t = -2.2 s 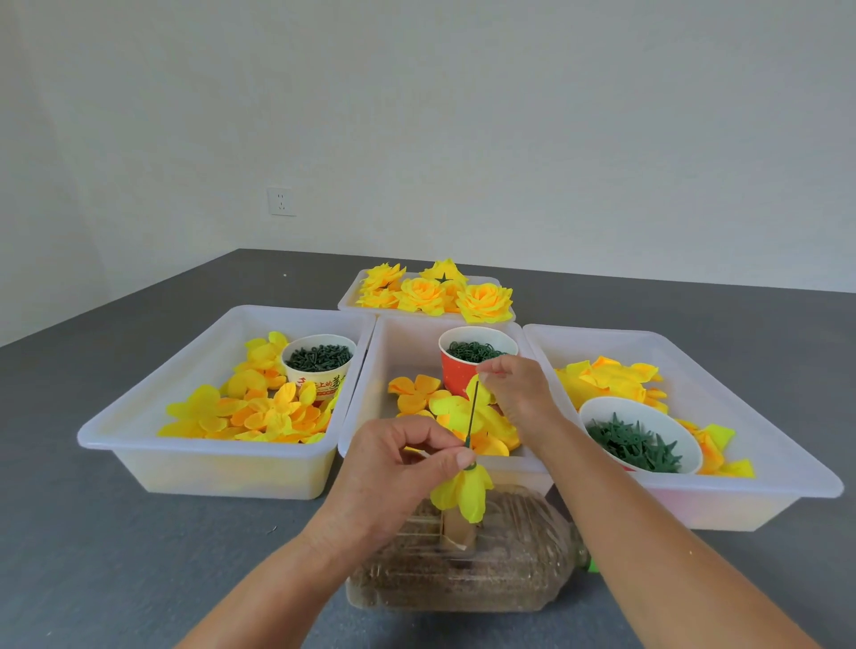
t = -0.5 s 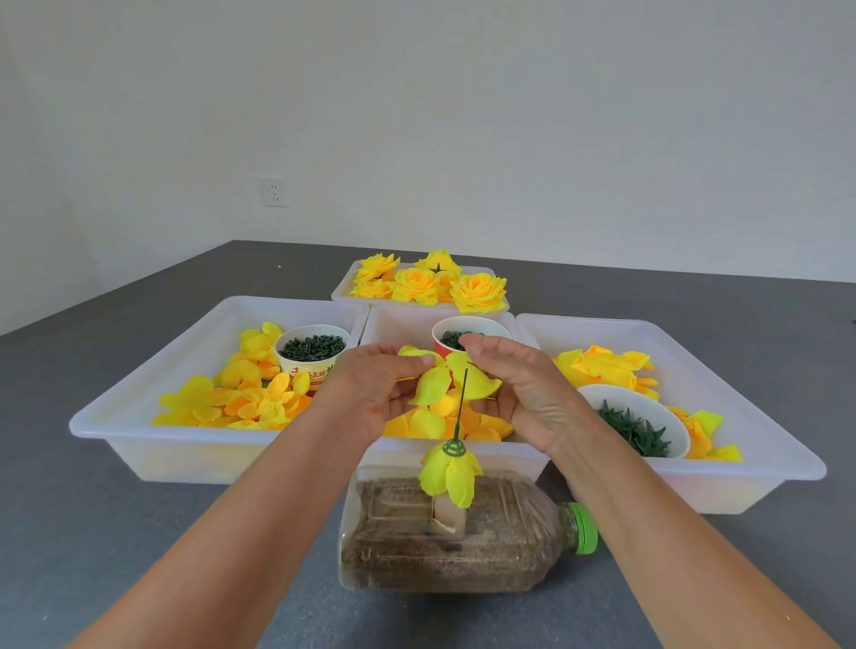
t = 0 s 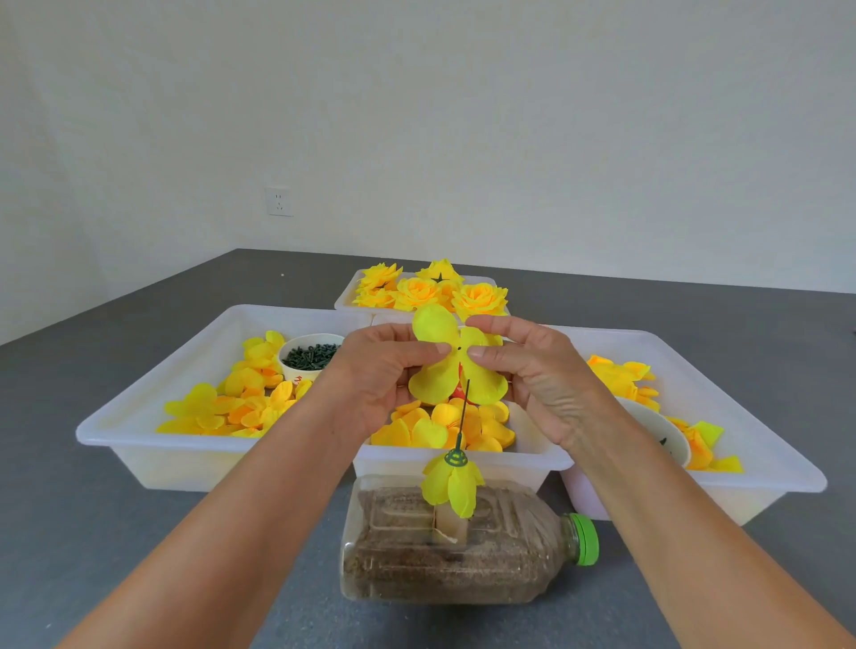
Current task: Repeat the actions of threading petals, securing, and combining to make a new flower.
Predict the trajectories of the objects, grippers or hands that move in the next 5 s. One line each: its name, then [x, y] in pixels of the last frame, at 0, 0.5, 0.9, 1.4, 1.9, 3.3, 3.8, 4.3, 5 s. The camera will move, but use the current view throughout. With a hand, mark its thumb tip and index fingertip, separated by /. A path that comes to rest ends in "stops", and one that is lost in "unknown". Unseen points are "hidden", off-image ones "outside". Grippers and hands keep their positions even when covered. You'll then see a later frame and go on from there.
yellow rounded four-petal fabric piece: [457, 353] [469, 324] [465, 386] [465, 396] [460, 414] [461, 466] [461, 467] [452, 473] [453, 480]
left hand: [449, 351]/[450, 338] [466, 310]/[464, 301] [462, 368]/[461, 356] [465, 387]/[466, 370] [457, 395]/[462, 384] [448, 445]/[447, 407] [444, 453]/[450, 415] [448, 439]/[463, 422] [465, 453]/[456, 448]
right hand: [463, 354]/[461, 324] [478, 326]/[466, 292] [464, 376]/[457, 348] [464, 390]/[450, 371] [462, 399]/[443, 379] [460, 450]/[447, 421] [455, 456]/[443, 426] [456, 455]/[459, 422] [458, 402]/[458, 390]

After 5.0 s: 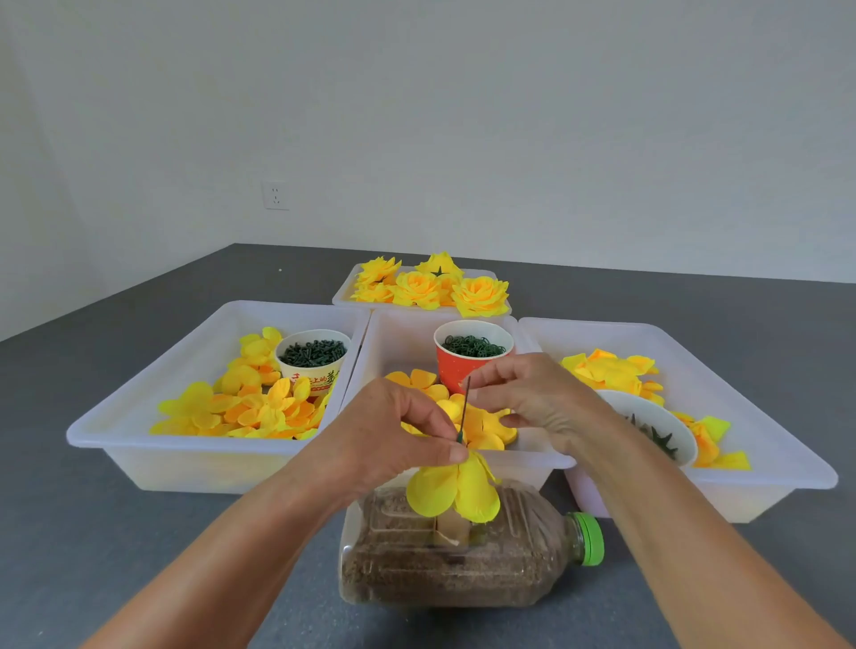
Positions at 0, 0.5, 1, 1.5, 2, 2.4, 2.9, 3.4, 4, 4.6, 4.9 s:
yellow rounded four-petal fabric piece: [455, 482] [443, 483] [427, 473] [445, 480] [462, 483] [455, 483] [452, 485] [453, 486] [455, 491] [449, 495] [436, 504]
yellow rounded four-petal fabric piece: hidden hidden [451, 389] [476, 372] [489, 366] [488, 361] [462, 370] [455, 370] [461, 405] [458, 429] [454, 445]
left hand: [467, 454]/[457, 448] [469, 453]/[461, 447] [472, 451]/[461, 450] [470, 452]/[460, 450] [468, 452]/[461, 449] [468, 449]/[458, 447] [469, 449]/[460, 446] [467, 448]/[461, 446] [462, 450]/[458, 441] [452, 439]/[456, 432] [448, 452]/[457, 435]
right hand: [459, 399]/[459, 388] [445, 413]/[448, 422] [456, 402]/[468, 392] [474, 388]/[481, 374] [478, 370]/[482, 367] [482, 367]/[485, 364] [467, 375]/[462, 367] [469, 382]/[465, 370] [484, 381]/[471, 379] [483, 400]/[469, 406] [473, 419]/[463, 426]

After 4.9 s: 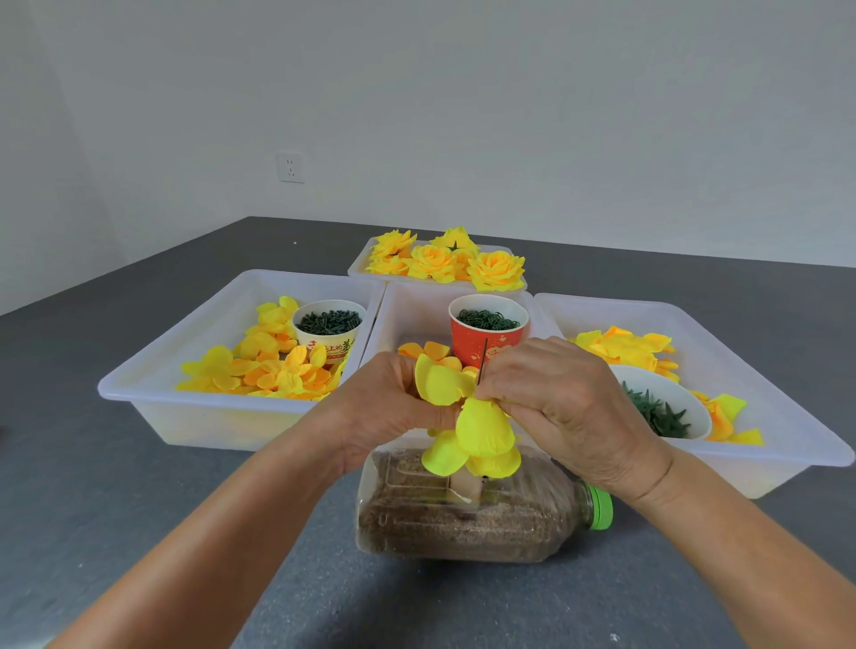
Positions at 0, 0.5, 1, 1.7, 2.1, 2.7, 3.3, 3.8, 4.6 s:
yellow rounded four-petal fabric piece: [469, 407] [472, 412] [475, 417] [473, 416] [473, 419] [472, 424] [469, 437] stops
left hand: [464, 414]/[472, 399] [459, 420]/[470, 403] [461, 420]/[465, 400] [466, 420]/[471, 392] [466, 425]/[453, 361] [458, 420]/[473, 397] [445, 415]/[463, 409] [445, 417]/[463, 407] [427, 382]/[426, 393]
right hand: [489, 383]/[480, 390] [488, 391]/[473, 395] [490, 394]/[477, 396] [491, 395]/[480, 393] [490, 403]/[478, 404] [489, 405]/[477, 410] [490, 423]/[477, 420] [463, 410]/[469, 410] [460, 411]/[476, 409]

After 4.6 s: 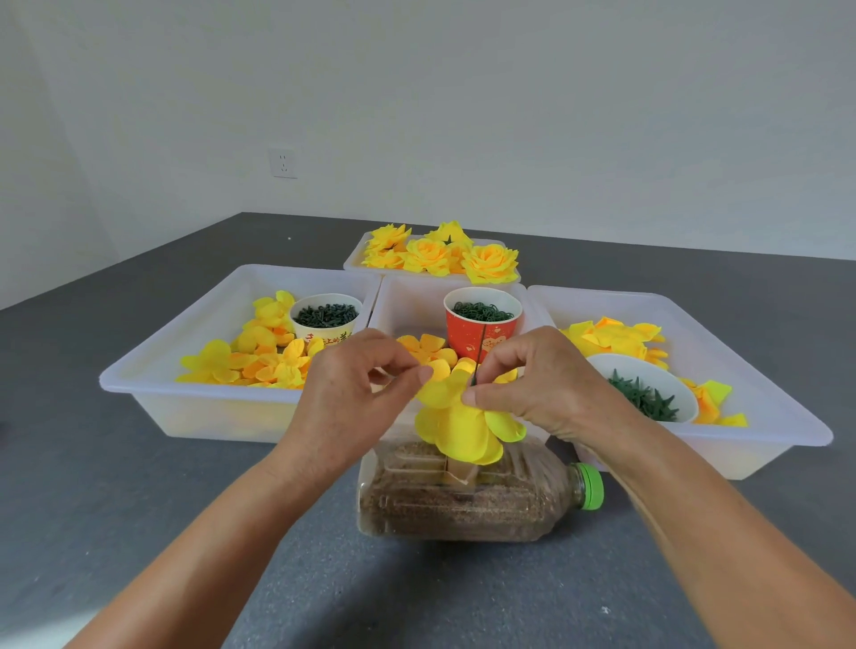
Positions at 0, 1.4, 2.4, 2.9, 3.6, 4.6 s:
left hand: [425, 369]/[424, 380] [486, 397]/[476, 397] [472, 404]/[468, 403] [475, 398]/[473, 398] [483, 400]/[473, 408] [482, 399]/[473, 406]
right hand: [457, 397]/[472, 395] [486, 465]/[504, 454] [516, 440]/[523, 426] [473, 396]/[467, 397] [624, 329]/[634, 316] [570, 360]/[570, 341]

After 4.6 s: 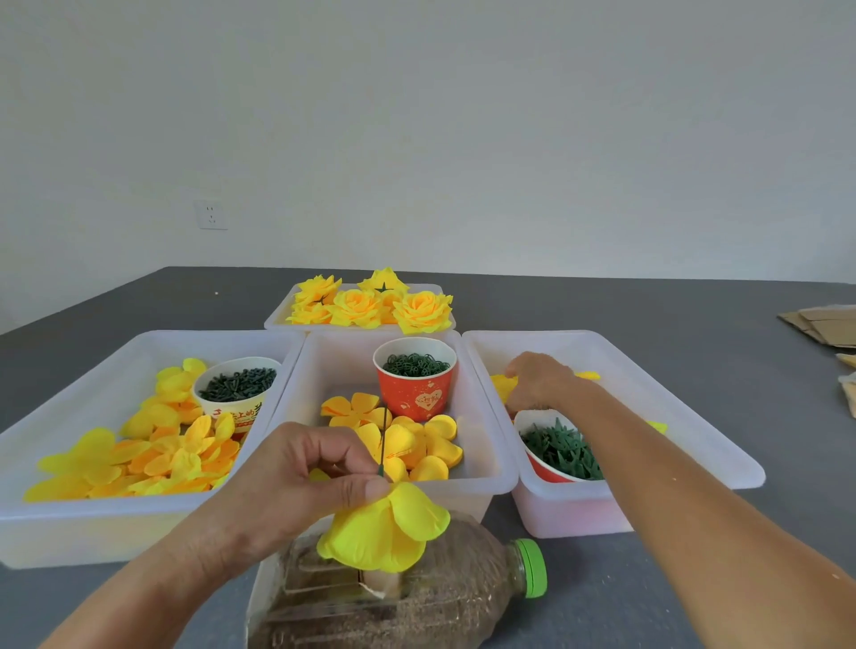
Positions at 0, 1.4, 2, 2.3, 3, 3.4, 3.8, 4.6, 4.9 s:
yellow rounded four-petal fabric piece: [384, 525] [379, 527] [378, 528] [376, 535] [365, 538] [373, 536] stops
yellow pointed four-petal fabric piece: [506, 387] [503, 372] [414, 396] [418, 390] [428, 389] [409, 386] [378, 402] [379, 445] [383, 458]
left hand: [388, 493]/[379, 503] [391, 492]/[383, 500] [389, 489]/[382, 493] [388, 489]/[383, 492] [386, 463]/[393, 475] [390, 484]/[390, 484] [391, 483]/[389, 484] [388, 483]/[392, 471] [372, 489]/[386, 458]
right hand: [508, 411]/[507, 388] [498, 364]/[501, 341] [413, 404]/[406, 377] [407, 400]/[426, 363] [419, 386]/[427, 371] [409, 383]/[409, 378] [386, 405]/[373, 405] [424, 430]/[386, 414] [413, 446]/[391, 435]

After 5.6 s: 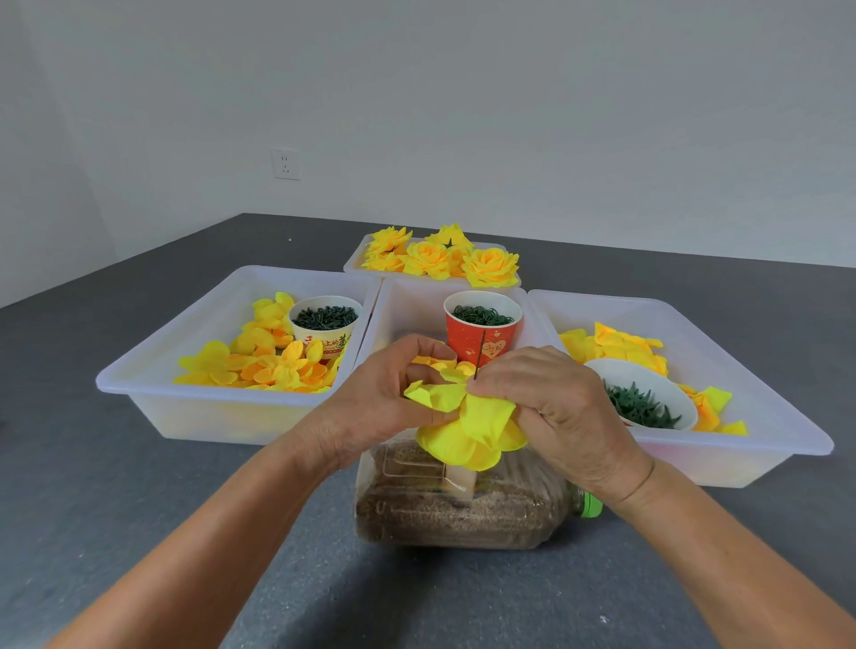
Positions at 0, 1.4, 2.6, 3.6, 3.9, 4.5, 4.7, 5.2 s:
yellow pointed four-petal fabric piece: [471, 403] [466, 410] [474, 419] [471, 431] [470, 431] [470, 431] [473, 426] [475, 425]
left hand: [451, 419]/[456, 362] [453, 419]/[466, 376] [458, 420]/[472, 399] [465, 406]/[469, 398] [468, 398]/[464, 401] [475, 404]/[471, 405] [485, 410]/[472, 407] [485, 408]/[465, 409]
right hand: [510, 394]/[471, 382] [486, 399]/[473, 399] [490, 411]/[478, 408] [459, 405]/[468, 403] [461, 404]/[467, 402] [499, 393]/[498, 384] [585, 330]/[586, 326] [568, 362]/[568, 352]

